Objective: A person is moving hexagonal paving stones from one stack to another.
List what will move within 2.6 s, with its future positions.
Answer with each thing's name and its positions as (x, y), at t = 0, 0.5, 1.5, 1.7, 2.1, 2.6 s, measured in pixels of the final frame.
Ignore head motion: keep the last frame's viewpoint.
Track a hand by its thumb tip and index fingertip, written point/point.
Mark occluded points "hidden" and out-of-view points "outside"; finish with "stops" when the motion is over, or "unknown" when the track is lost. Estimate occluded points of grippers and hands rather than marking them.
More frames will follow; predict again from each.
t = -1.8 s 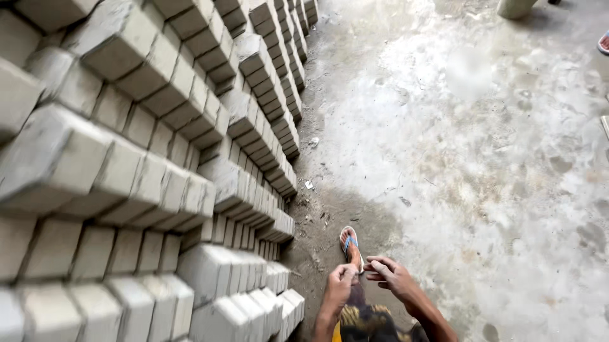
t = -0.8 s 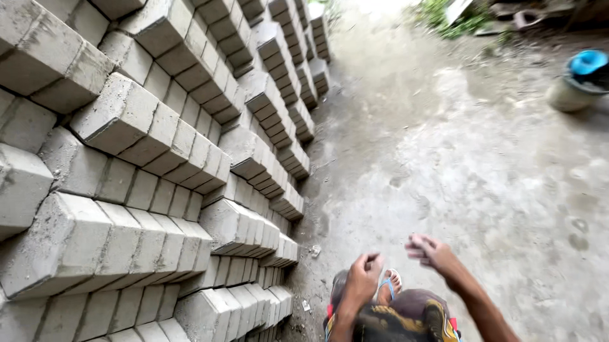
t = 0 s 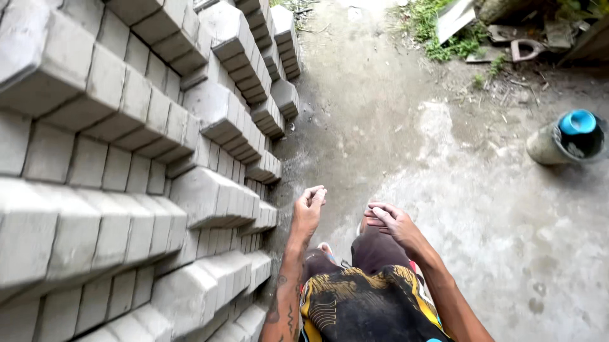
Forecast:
left hand: (321, 193)/(324, 189) (338, 84)/(339, 89) (296, 51)/(300, 58) (294, 70)/(299, 82) (276, 103)/(284, 116) (274, 101)/(280, 108)
right hand: (373, 209)/(368, 205) (367, 51)/(361, 61) (285, 17)/(289, 28) (288, 46)/(290, 53) (277, 82)/(284, 86) (275, 85)/(282, 87)

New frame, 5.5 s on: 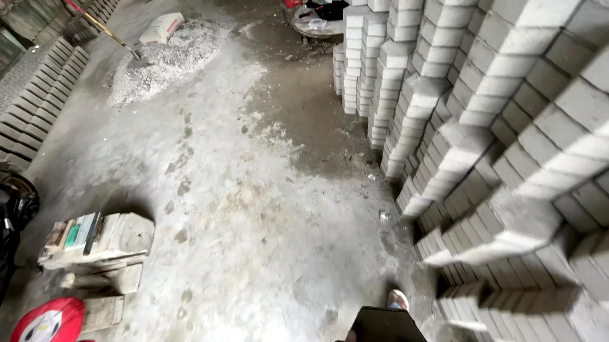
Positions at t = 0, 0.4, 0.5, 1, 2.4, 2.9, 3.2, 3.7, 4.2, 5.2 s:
dark gray hexagonal paving stone: hidden (369, 194) (361, 163) (305, 51) outside outside outside outside outside outside

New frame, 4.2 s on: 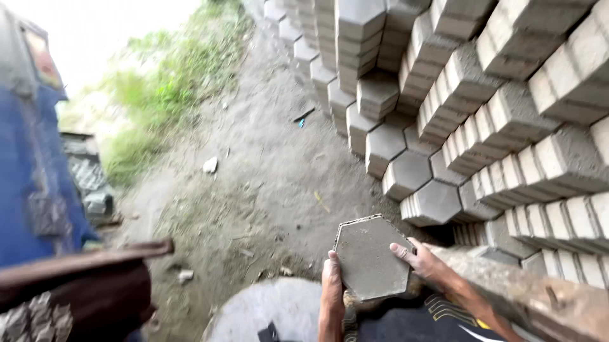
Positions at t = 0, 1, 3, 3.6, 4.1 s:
dark gray hexagonal paving stone: (373, 257) (373, 61) (398, 71) hidden hidden
left hand: (329, 254)/(345, 257) (357, 76)/(349, 93) (377, 189)/(370, 195) outside outside
right hand: (393, 246)/(410, 238) (387, 89)/(387, 98) (368, 226)/(377, 204) outside outside

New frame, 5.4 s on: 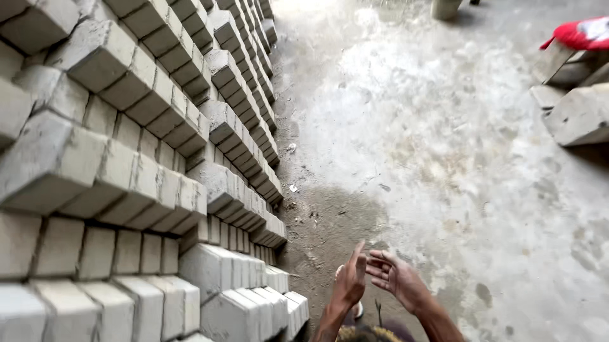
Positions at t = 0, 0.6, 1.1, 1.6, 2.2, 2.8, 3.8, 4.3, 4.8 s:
left hand: (363, 256)/(364, 241) (372, 84)/(364, 82) (332, 8)/(326, 23) outside outside outside outside (262, 26)/(270, 35) (260, 29)/(266, 37)
right hand: (382, 252)/(367, 253) (365, 84)/(347, 99) (334, 3)/(324, 20) outside outside outside outside (268, 20)/(268, 25) (262, 21)/(268, 28)

